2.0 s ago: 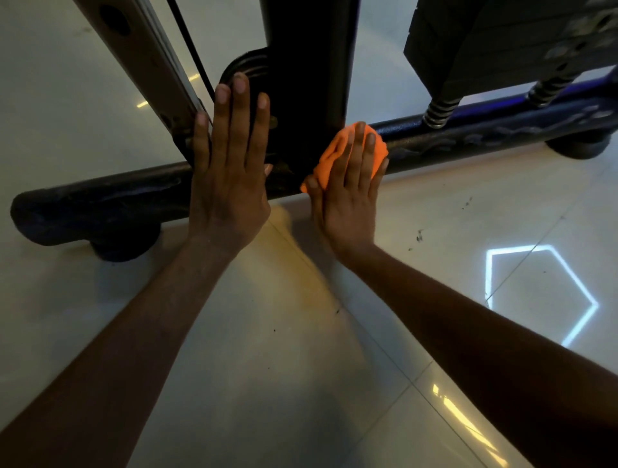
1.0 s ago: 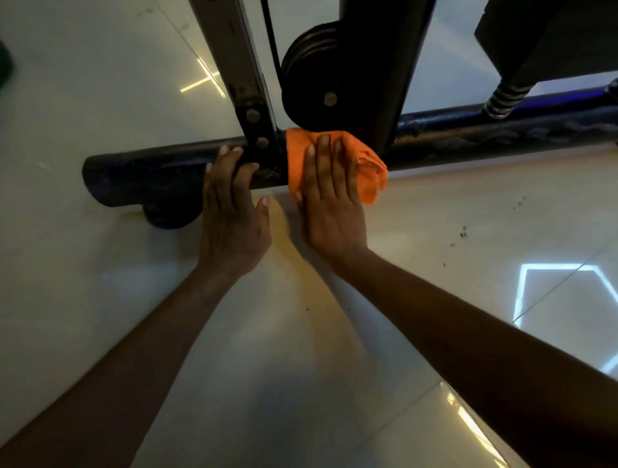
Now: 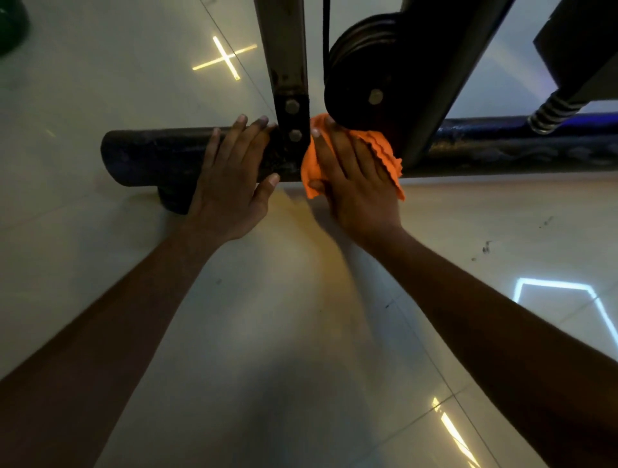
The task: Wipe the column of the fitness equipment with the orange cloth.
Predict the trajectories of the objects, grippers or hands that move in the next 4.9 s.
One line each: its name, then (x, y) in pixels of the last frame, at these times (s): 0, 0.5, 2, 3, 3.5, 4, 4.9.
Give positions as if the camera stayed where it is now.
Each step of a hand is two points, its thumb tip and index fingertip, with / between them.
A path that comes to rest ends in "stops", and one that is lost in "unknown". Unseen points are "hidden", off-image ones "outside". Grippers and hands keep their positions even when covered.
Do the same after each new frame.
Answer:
orange cloth: (351, 156) (346, 156) (244, 176) (210, 151) (174, 157) (155, 153) (210, 157)
left hand: (273, 173)/(264, 120) (261, 172)/(258, 115) (176, 206)/(164, 158) (119, 162)/(117, 138) (43, 144)/(123, 145) (34, 144)/(127, 148) (48, 142)/(130, 143)
right hand: (317, 179)/(327, 130) (309, 174)/(330, 129) (244, 176)/(237, 164) (167, 160)/(164, 119) (124, 166)/(125, 126) (108, 165)/(107, 124) (169, 169)/(162, 123)

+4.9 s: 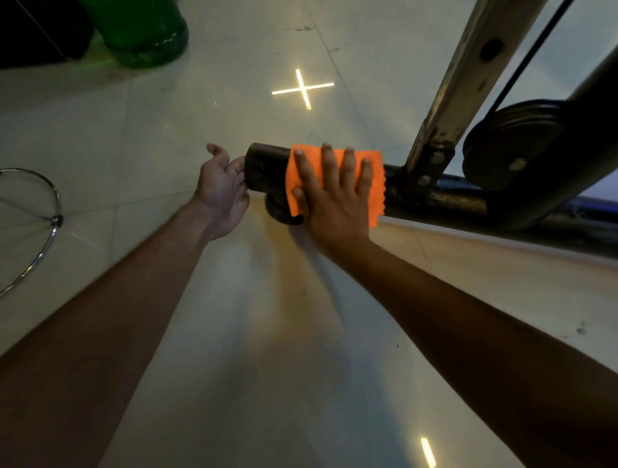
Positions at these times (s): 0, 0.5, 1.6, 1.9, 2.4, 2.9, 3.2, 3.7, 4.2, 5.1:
orange cloth: (335, 183) (366, 191) (371, 191) (367, 188) (466, 241) outside (616, 231) (596, 232) outside outside
left hand: (216, 145)/(269, 157) (244, 161)/(261, 152) (309, 195)/(297, 149) (317, 196)/(302, 153) (415, 242)/(411, 196) (604, 256)/outside (547, 228)/(614, 184) (526, 221)/(595, 182) (524, 219)/(597, 182) outside
right hand: (299, 186)/(305, 148) (343, 207)/(340, 168) (362, 210)/(350, 163) (368, 208)/(356, 169) (470, 242)/(468, 208) outside (584, 239)/(608, 197) (560, 242)/(594, 203) (580, 236)/outside outside

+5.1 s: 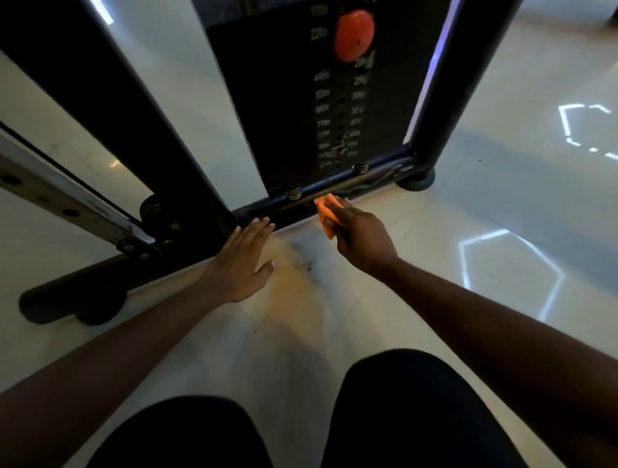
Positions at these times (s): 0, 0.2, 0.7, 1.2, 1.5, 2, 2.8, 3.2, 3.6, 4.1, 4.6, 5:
orange cloth: (328, 211) (335, 202) (324, 196) (338, 193) (340, 193) (346, 190) (347, 190) (342, 191) (395, 185) (408, 166) (392, 171) (396, 167)
left hand: (274, 260)/(269, 223) (287, 246)/(276, 212) (281, 203)/(281, 191) (290, 207)/(283, 193) (295, 213)/(279, 191) (294, 215)/(278, 192) (299, 216)/(280, 192) (306, 229)/(291, 203) (346, 207)/(339, 182) (360, 187)/(350, 163) stops
right hand: (334, 226)/(325, 197) (340, 219)/(333, 188) (310, 207)/(317, 178) (324, 202)/(334, 175) (325, 205)/(332, 177) (328, 202)/(339, 175) (327, 201)/(335, 174) (339, 208)/(334, 183) (391, 198)/(390, 177) (393, 177)/(404, 151) (372, 182)/(385, 157) (376, 176)/(385, 153)

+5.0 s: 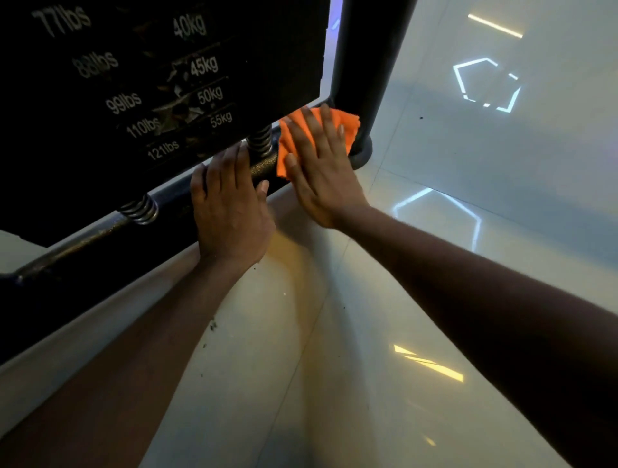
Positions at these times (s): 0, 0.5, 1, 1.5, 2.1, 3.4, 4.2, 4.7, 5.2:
orange cloth: (315, 138) (312, 145) (322, 133) (312, 141) (314, 144) (334, 193) hidden hidden hidden
left hand: (259, 184)/(237, 142) (261, 180)/(235, 140) (252, 186)/(234, 142) (252, 183)/(235, 143) (253, 184)/(234, 142) (250, 228)/(239, 184) unknown
right hand: (286, 157)/(294, 116) (293, 169)/(295, 122) (303, 143)/(309, 103) (285, 157)/(293, 116) (300, 161)/(299, 116) (331, 220)/(319, 178) unknown

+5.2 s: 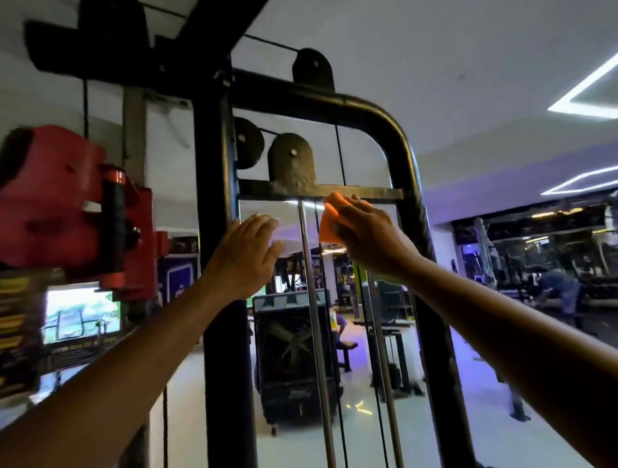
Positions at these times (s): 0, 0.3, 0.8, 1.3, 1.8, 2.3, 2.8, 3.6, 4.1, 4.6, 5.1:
orange cloth: (337, 216) (307, 180) (272, 186) (277, 178) (301, 179) (304, 174) (304, 165) (302, 166) (317, 187) (345, 191) (367, 190)
left hand: (281, 240)/(275, 222) (267, 200)/(261, 179) (235, 175)/(232, 151) (233, 176)/(230, 152) (247, 191)/(243, 166) (270, 167)/(272, 143) (270, 163)/(267, 136) (267, 163)/(266, 139) (279, 182)/(282, 156) (295, 189)/(296, 165) (328, 193)/(326, 170)
right hand: (333, 224)/(327, 192) (303, 190)/(300, 158) (248, 193)/(250, 165) (264, 183)/(266, 156) (296, 193)/(290, 163) (287, 180)/(292, 152) (288, 168)/(292, 141) (290, 174)/(288, 146) (306, 198)/(306, 171) (333, 195)/(338, 171) (357, 194)/(359, 173)

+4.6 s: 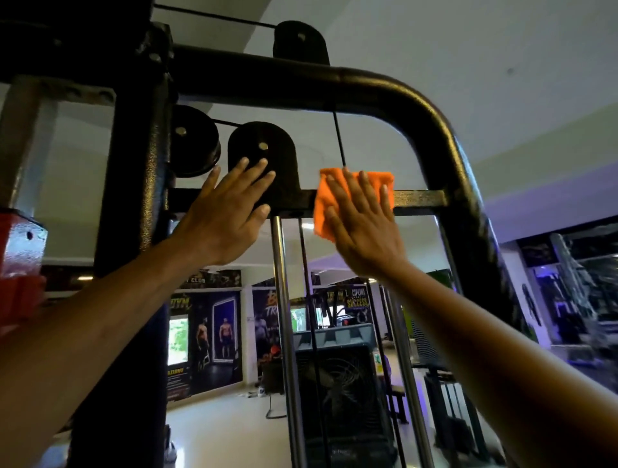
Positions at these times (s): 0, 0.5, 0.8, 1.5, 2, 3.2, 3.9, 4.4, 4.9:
orange cloth: (352, 203) (392, 201) (398, 203) (420, 199) (443, 200) (463, 152) (468, 176) (467, 184) (467, 191)
left hand: (266, 205)/(271, 169) (322, 208)/(321, 174) (347, 212)/(343, 175) (371, 212)/(363, 176) (397, 211)/(391, 177) (439, 133)/(434, 140) (434, 135)/(447, 143) (441, 137)/(450, 144) (455, 134)/(447, 138)
right hand: (332, 211)/(339, 174) (374, 208)/(375, 175) (377, 214)/(374, 181) (400, 208)/(399, 178) (427, 219)/(424, 185) (461, 156)/(467, 125) (458, 178)/(466, 145) (456, 180)/(460, 149) (458, 193)/(466, 155)

